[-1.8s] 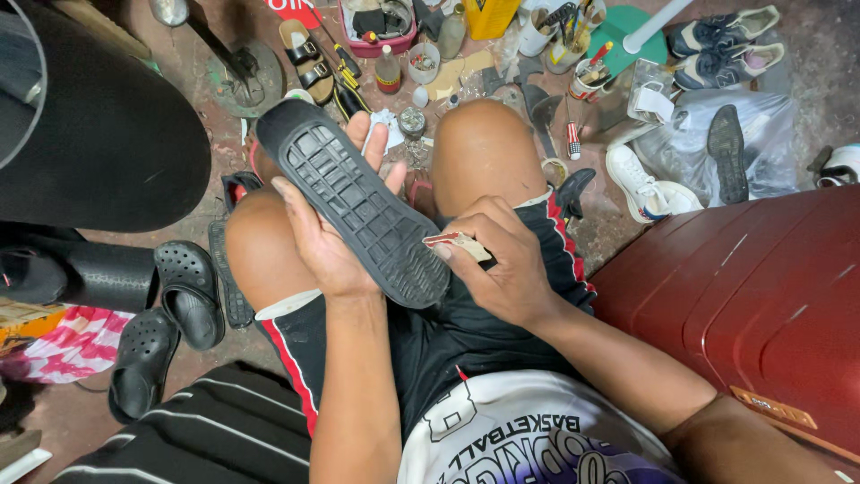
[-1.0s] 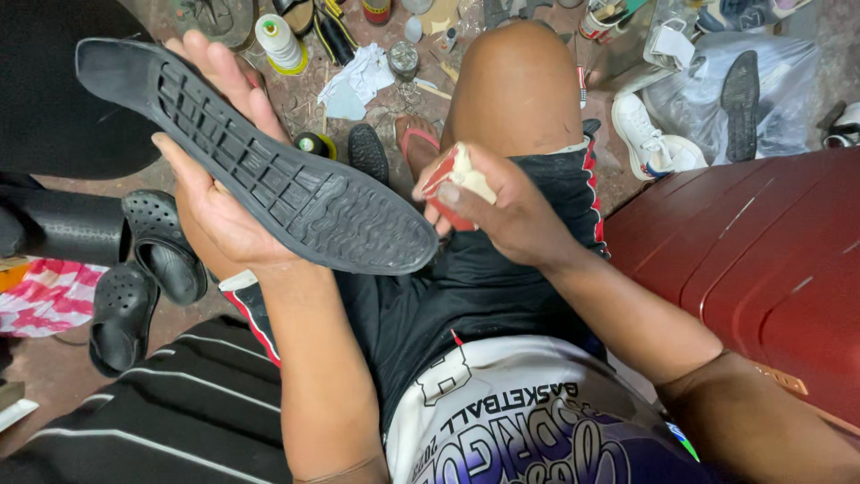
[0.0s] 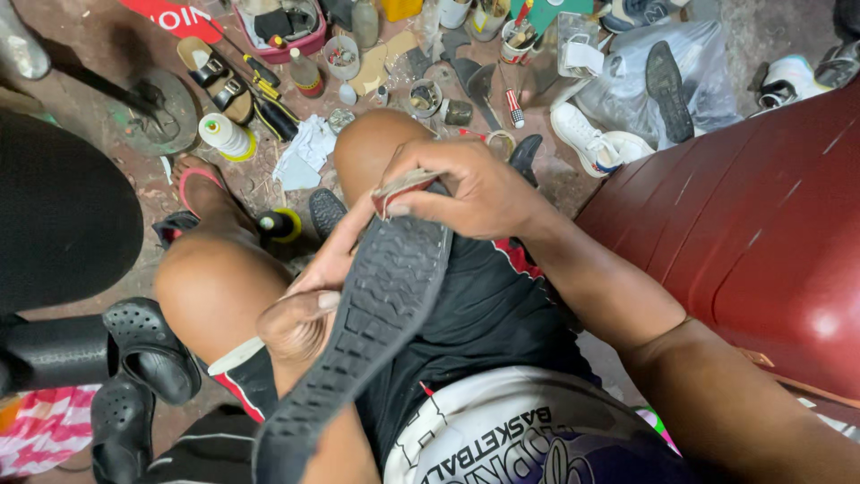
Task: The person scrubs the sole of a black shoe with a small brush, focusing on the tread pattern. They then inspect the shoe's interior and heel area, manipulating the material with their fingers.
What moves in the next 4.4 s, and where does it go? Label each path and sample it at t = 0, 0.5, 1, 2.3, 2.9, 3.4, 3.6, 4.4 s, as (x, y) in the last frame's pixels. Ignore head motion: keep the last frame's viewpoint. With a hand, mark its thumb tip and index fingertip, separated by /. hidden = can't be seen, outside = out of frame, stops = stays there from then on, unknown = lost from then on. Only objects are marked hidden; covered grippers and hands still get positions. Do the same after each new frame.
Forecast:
black rubber sole: (360, 323) (398, 298) (412, 289) (259, 227) (254, 230) (147, 267) (138, 288) hidden
folded red sandpaper: (403, 191) (457, 185) (419, 168) hidden hidden hidden hidden hidden
black leather shoe with holed sole: (524, 159) (524, 159) (524, 159) (527, 180) (452, 83) (498, 184) (479, 184) (374, 187)
left hand: (329, 295)/(388, 194) (386, 234)/(370, 208) (398, 231)/(375, 196) (131, 249)/(221, 185) (149, 250)/(193, 180) (34, 331)/(78, 233) (12, 358)/(47, 254) unknown
right hand: (398, 208)/(391, 196) (443, 201)/(446, 193) (407, 179)/(415, 161) (503, 205)/(510, 205) (538, 143)/(512, 123) (527, 181)/(524, 193) (534, 182)/(535, 159) (354, 175)/(328, 138)

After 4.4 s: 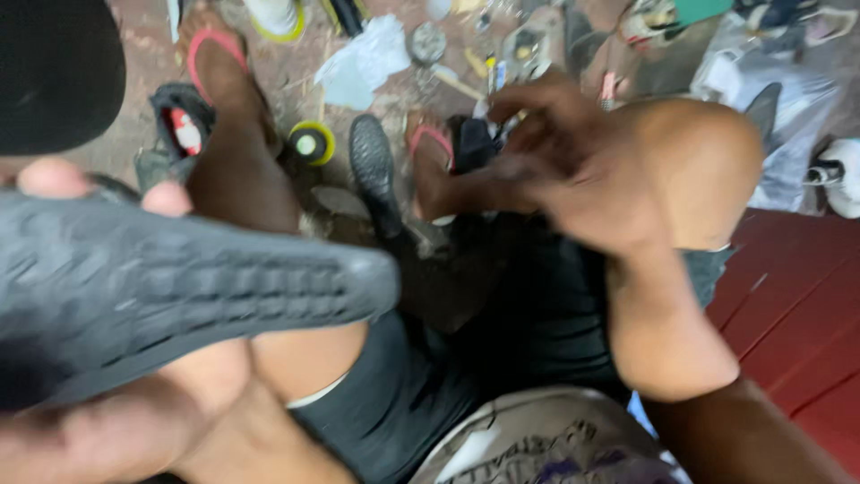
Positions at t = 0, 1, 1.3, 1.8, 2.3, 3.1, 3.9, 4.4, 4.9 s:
black rubber sole: hidden (585, 138) (580, 137) hidden hidden (249, 157) (336, 130) (407, 220) (405, 209)
black leather loafer: (523, 205) (523, 205) (523, 205) (523, 205) (528, 193) (623, 164) (389, 57) (393, 108) (404, 129)
right hand: (504, 172)/(493, 112) (516, 198)/(549, 79) (521, 239)/(583, 155) (426, 319)/(397, 254) (546, 173)/(567, 153) (664, 200)/(690, 173) (470, 345)/(486, 285) (479, 243)/(481, 208) (451, 207)/(451, 186)

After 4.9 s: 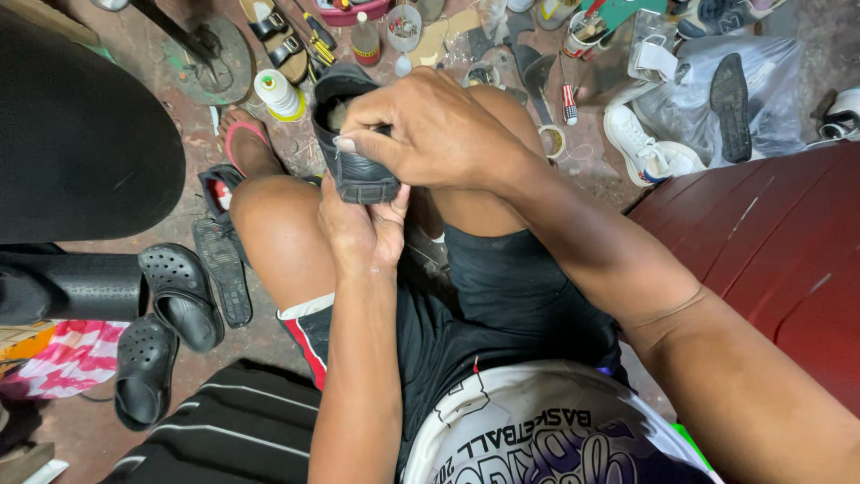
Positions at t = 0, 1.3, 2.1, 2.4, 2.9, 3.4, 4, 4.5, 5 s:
black rubber sole: (367, 191) (357, 194) (306, 163) (302, 161) (373, 170) (374, 193) (395, 218) (396, 218) (378, 206)
black leather loafer: (352, 132) (361, 131) (415, 113) (413, 185) (443, 192) (440, 190) (452, 196) stops
left hand: (332, 162)/(354, 142) (332, 173)/(367, 137) (277, 186)/(317, 154) (293, 183)/(317, 154) (320, 190)/(319, 185) (359, 207)/(354, 203) (364, 214)/(371, 218) (309, 202)/(323, 204) (368, 209)/(368, 209)
right hand: (350, 143)/(357, 138) (388, 190)/(364, 147) (398, 139)/(381, 124) (385, 178)/(365, 162) (415, 178)/(402, 173) (408, 197)/(388, 168) (421, 202)/(408, 190) (420, 203)/(411, 196) (411, 183)/(400, 181)

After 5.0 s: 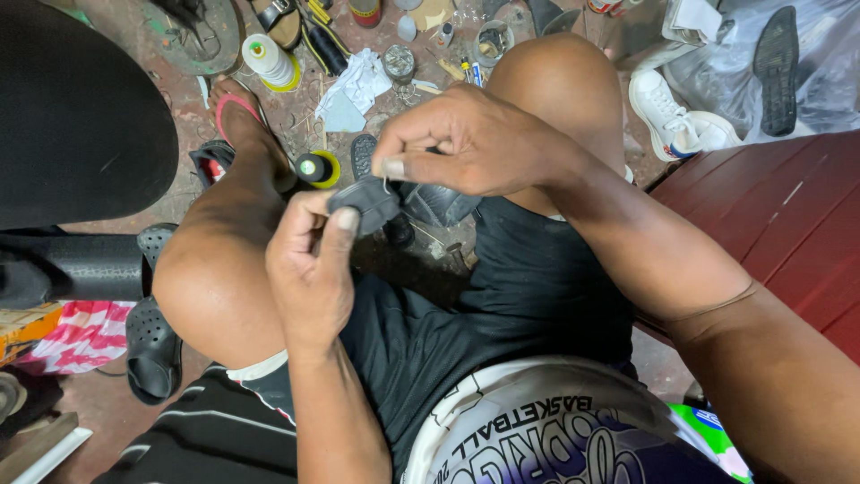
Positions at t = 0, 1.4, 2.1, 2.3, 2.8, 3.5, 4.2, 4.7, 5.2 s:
black rubber sole: (363, 204) (373, 198) (370, 201) (375, 203) (374, 203) (393, 229) (392, 231) (397, 232) (389, 214)
black leather loafer: (438, 195) (439, 194) (440, 197) (444, 195) (448, 197) (461, 210) (458, 214) (468, 210) (462, 204)
left hand: (351, 208)/(353, 207) (339, 215)/(323, 173) (312, 199)/(314, 177) (347, 203)/(349, 199) (291, 194)/(309, 208) (364, 229)/(356, 235) (361, 226)/(362, 229) (363, 228)/(368, 235) (349, 222)/(357, 220)
right hand: (398, 178)/(386, 176) (408, 180)/(397, 181) (406, 193)/(398, 190) (407, 192)/(399, 189) (412, 193)/(400, 191) (423, 216)/(414, 208) (421, 219)/(416, 210) (425, 219)/(421, 211) (420, 204)/(413, 198)

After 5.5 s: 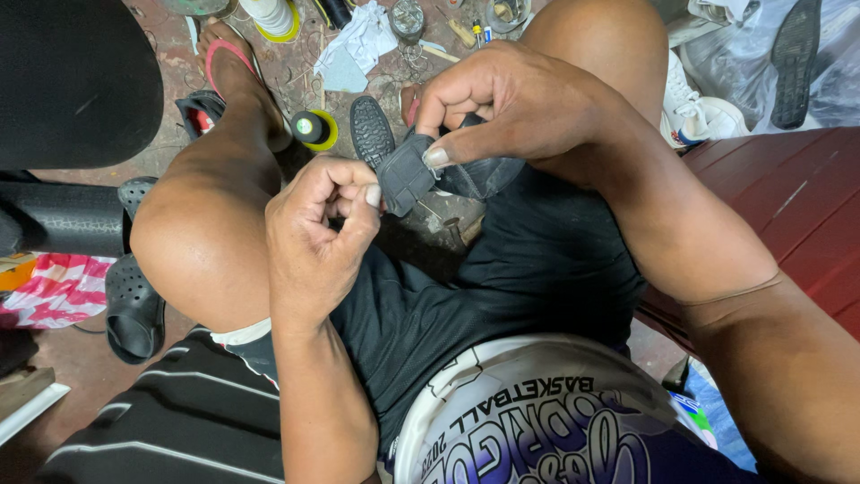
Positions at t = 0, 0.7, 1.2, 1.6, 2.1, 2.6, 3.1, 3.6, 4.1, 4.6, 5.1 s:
black rubber sole: (404, 175) (408, 165) (400, 142) (375, 144) (295, 102) (371, 181) (379, 177) (389, 172) (402, 166) (388, 163) (387, 169)
black leather loafer: (481, 172) (487, 168) (484, 155) (452, 147) (430, 131) (335, 75) (379, 128) (408, 136) (383, 102) (362, 105) (346, 108)
left hand: (372, 190)/(371, 187) (308, 162)/(316, 165) (342, 160)/(353, 161) (326, 148)/(393, 150) (335, 155)/(324, 95) (303, 135)/(356, 112) (318, 131)/(392, 126) (443, 193)/(385, 103) (417, 178)/(352, 108) (411, 197)/(343, 128) (398, 201)/(333, 165)
right hand: (437, 165)/(428, 158) (446, 156)/(435, 151) (447, 138)/(436, 135) (425, 148)/(419, 135) (424, 133)/(407, 99) (392, 138)/(358, 94) (409, 185)/(359, 130) (432, 180)/(376, 119) (429, 177)/(411, 98) (432, 155)/(397, 114) (421, 186)/(407, 129)

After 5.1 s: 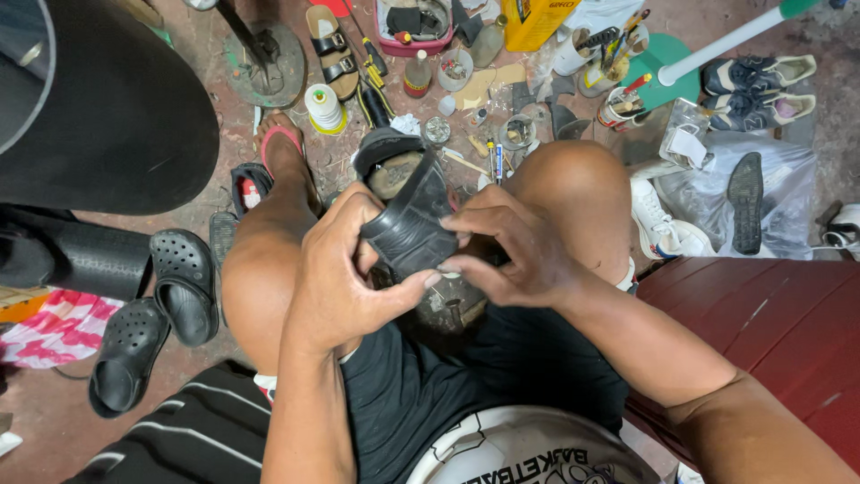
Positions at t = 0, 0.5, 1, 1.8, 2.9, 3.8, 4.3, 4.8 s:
black rubber sole: (427, 251) (421, 256) (412, 260) (436, 259) (419, 259) hidden hidden (355, 175)
black leather loafer: (403, 199) (388, 189) (393, 199) (405, 199) (406, 214) (416, 208) (422, 177) (417, 187)
left hand: (434, 279)/(384, 242) (421, 271)/(374, 250) (414, 279)/(385, 234) (418, 275)/(409, 233) (424, 243)/(413, 263) (434, 270)/(432, 257) (430, 295)/(415, 259) (257, 178)/(270, 134)
right hand: (449, 268)/(450, 222) (453, 257)/(452, 239) (452, 228)/(406, 209) (443, 202)/(403, 215) (440, 206)/(397, 231) (465, 192)/(414, 209) (446, 202)/(414, 201) (460, 287)/(423, 250)

